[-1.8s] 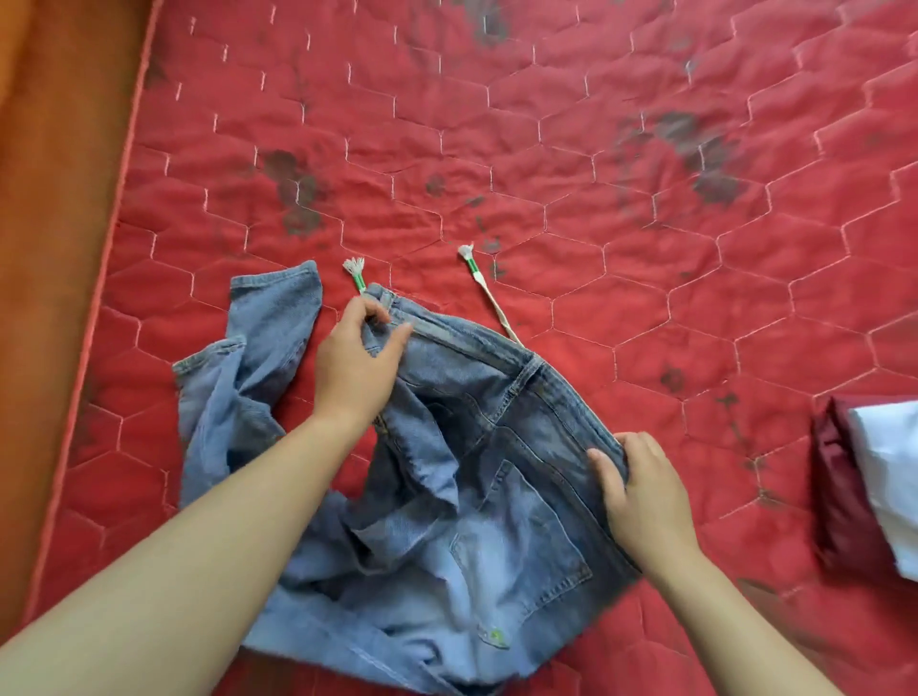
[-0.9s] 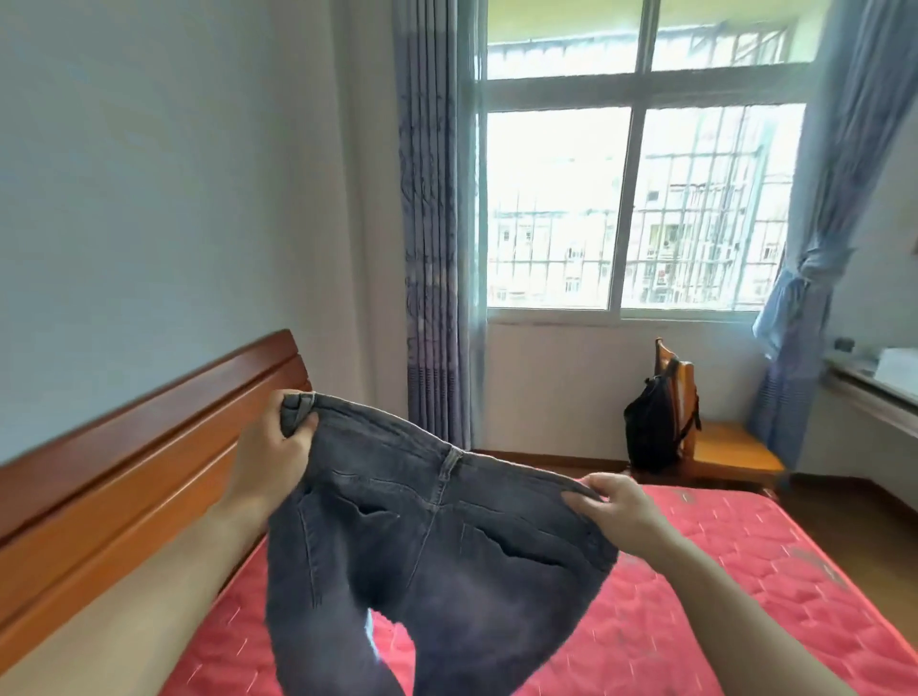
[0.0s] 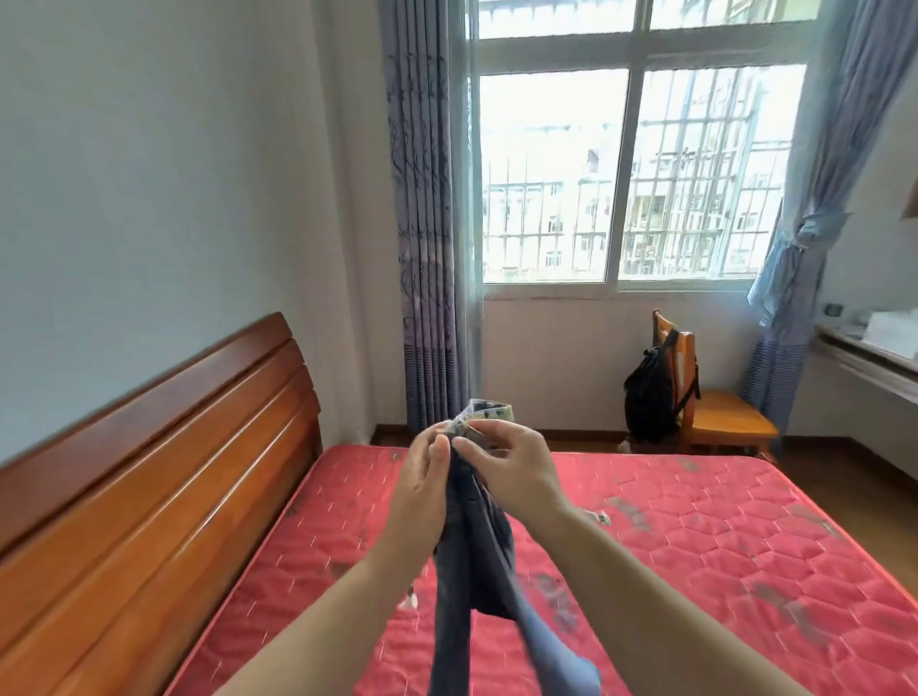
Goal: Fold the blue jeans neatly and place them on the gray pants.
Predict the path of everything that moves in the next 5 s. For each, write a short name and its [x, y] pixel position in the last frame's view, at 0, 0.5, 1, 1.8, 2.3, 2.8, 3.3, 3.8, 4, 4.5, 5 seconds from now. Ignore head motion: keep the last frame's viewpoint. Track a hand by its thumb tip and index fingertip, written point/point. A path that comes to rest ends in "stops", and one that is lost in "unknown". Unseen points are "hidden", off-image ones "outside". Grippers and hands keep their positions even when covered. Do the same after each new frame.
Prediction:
blue jeans: [476, 560] [437, 400] [414, 418] [445, 668] outside outside outside outside outside [436, 665] [460, 540]
left hand: [451, 442]/[458, 431] [404, 238]/[416, 236] [357, 247]/[355, 228] [396, 552]/[403, 525] [390, 648]/[396, 630] outside outside outside outside [407, 570]/[408, 563] [408, 535]/[409, 524]
right hand: [456, 439]/[453, 434] [541, 295]/[579, 245] [509, 300]/[532, 248] [503, 579]/[512, 535] [491, 674]/[493, 636] outside outside outside outside [511, 577]/[506, 568] [523, 535]/[520, 516]

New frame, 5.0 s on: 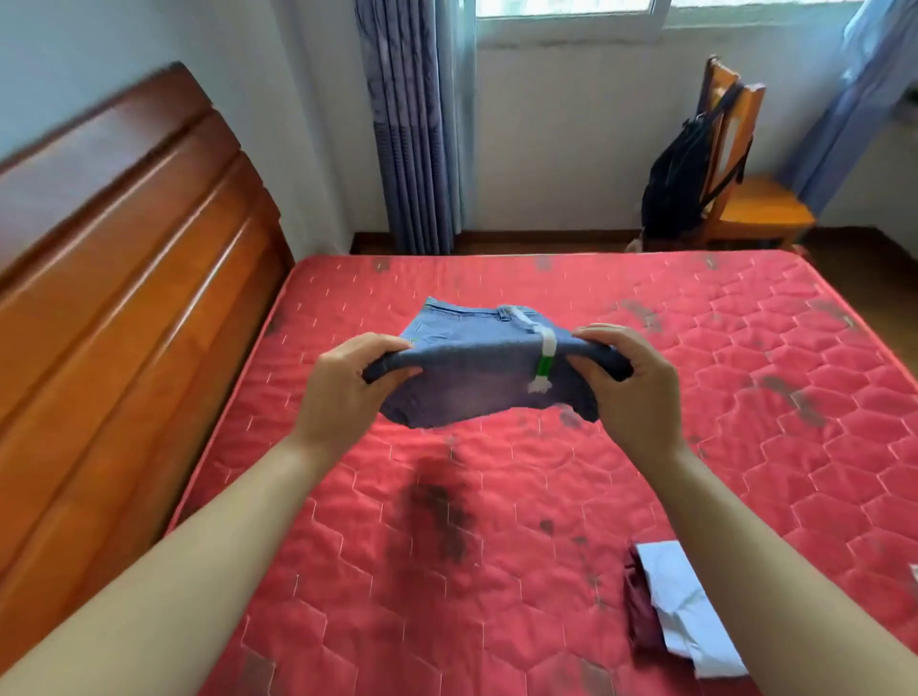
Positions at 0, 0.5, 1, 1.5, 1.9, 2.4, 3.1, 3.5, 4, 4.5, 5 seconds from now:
blue jeans: [485, 370] [469, 597] [455, 529] [455, 529] [455, 529] [469, 581] [464, 534] [469, 542] [475, 578] [558, 669] outside
left hand: [410, 370]/[410, 355] [442, 636]/[442, 611] [435, 516]/[427, 498] [437, 575]/[413, 548] [445, 655]/[420, 611] [462, 695]/[453, 653] [443, 497]/[441, 485] [458, 526]/[422, 506] [453, 559]/[421, 544] [521, 617]/[475, 575] outside
right hand: [577, 362]/[578, 338] [551, 621]/[539, 604] [479, 517]/[482, 494] [489, 576]/[497, 542] [514, 663]/[519, 624] [507, 654]/[503, 644] [473, 511]/[477, 492] [486, 517]/[492, 501] [492, 562]/[504, 532] [590, 642]/[605, 597] outside

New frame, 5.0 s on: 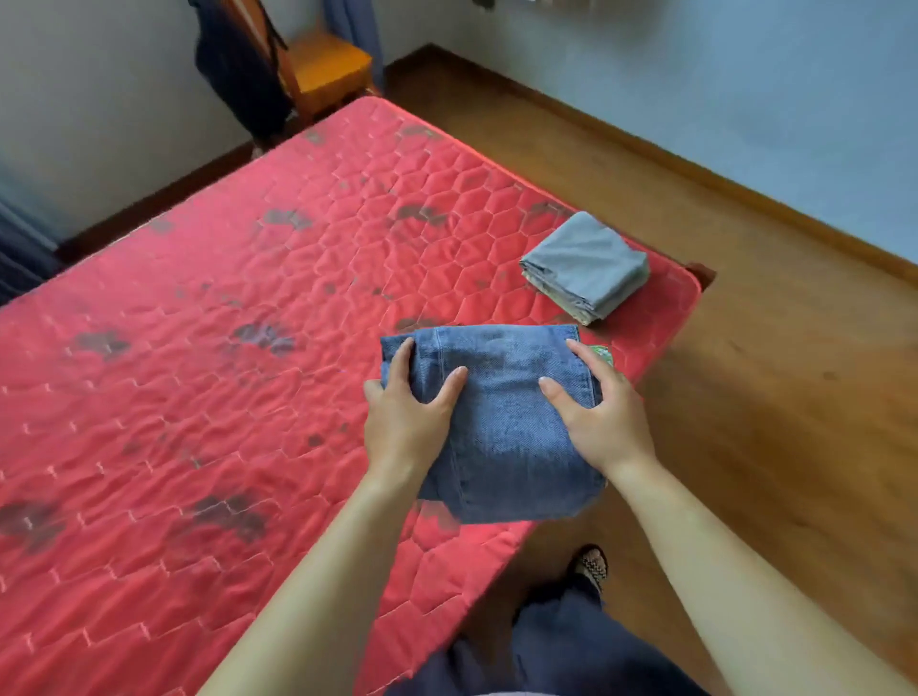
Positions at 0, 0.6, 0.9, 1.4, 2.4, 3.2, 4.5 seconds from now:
blue jeans: [498, 419] [758, 263] [680, 147] [595, 129] [594, 257] stops
folded gray pants stack: [585, 267] [585, 267] [585, 267] [585, 267] [585, 267] [585, 267] [550, 256]
left hand: [461, 365]/[409, 333] [731, 212]/[676, 195] [654, 117]/[609, 106] [574, 137]/[544, 119] [584, 254]/[568, 256] [580, 256]/[554, 252] [576, 258]/[545, 259]
right hand: [541, 382]/[562, 340] [803, 218]/[816, 195] [707, 111]/[713, 90] [611, 121]/[613, 98] [594, 239]/[586, 237] stops

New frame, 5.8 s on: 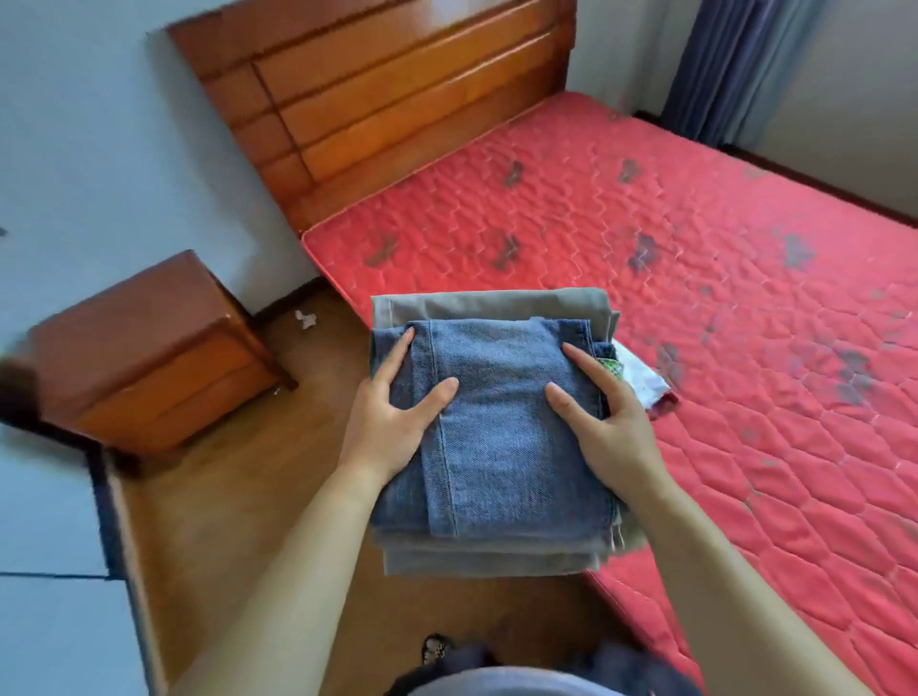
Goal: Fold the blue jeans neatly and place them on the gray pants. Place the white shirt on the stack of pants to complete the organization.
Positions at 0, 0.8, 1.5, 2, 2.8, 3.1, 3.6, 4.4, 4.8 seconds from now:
blue jeans: [498, 428] [185, 256] [208, 97] [298, 123] [335, 205] [342, 217] [342, 217] [342, 217] hidden
folded gray pants stack: [495, 552] [203, 330] [211, 143] [309, 152] [351, 224] [356, 239] [356, 239] [356, 239] hidden
left hand: [456, 383]/[419, 326] [142, 233]/[116, 212] [183, 82]/[170, 73] [281, 118]/[266, 119] [322, 206]/[306, 200] [328, 214]/[310, 209] [333, 209]/[330, 205] [394, 225]/[409, 220] [547, 304]/[558, 291]
right hand: [542, 388]/[558, 346] [220, 225]/[225, 197] [228, 78]/[241, 65] [309, 103]/[313, 95] [343, 189]/[344, 184] [349, 202]/[352, 193] [348, 209]/[352, 200] [423, 247]/[447, 242] [556, 326]/[584, 326]

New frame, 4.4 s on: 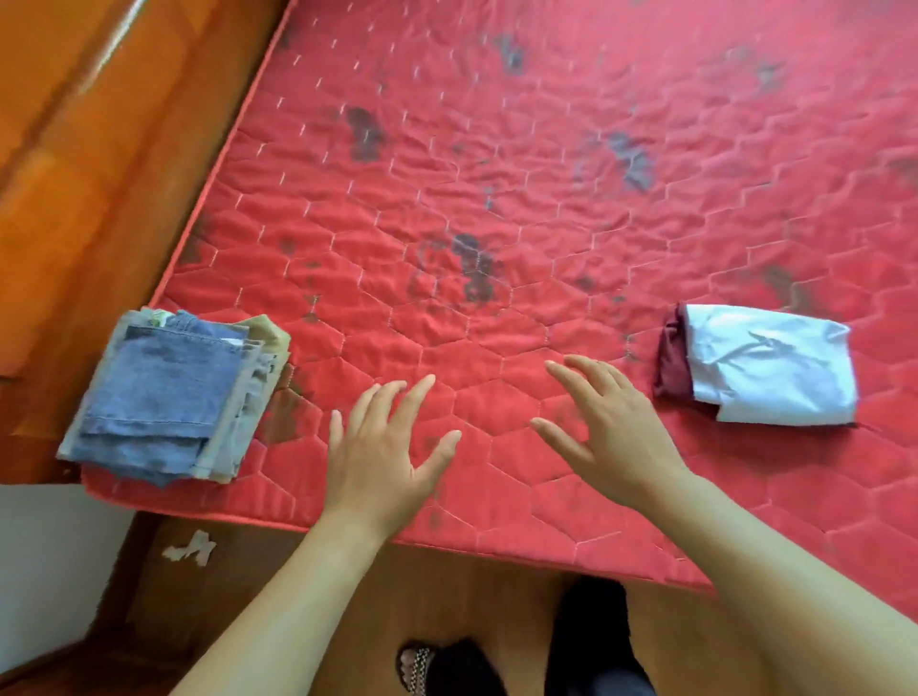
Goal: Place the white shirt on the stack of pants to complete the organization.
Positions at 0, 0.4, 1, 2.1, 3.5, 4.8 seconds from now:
folded white shirt with maroon garment: [763, 364] [763, 364] [778, 368] [857, 394] hidden [103, 373]
left hand: [455, 430]/[431, 373] [826, 367]/[790, 322] [746, 332]/[706, 302] [828, 365]/[791, 320] unknown
right hand: [534, 419]/[549, 364] [880, 399]/[889, 359] [821, 355]/[858, 329] [882, 380]/outside unknown

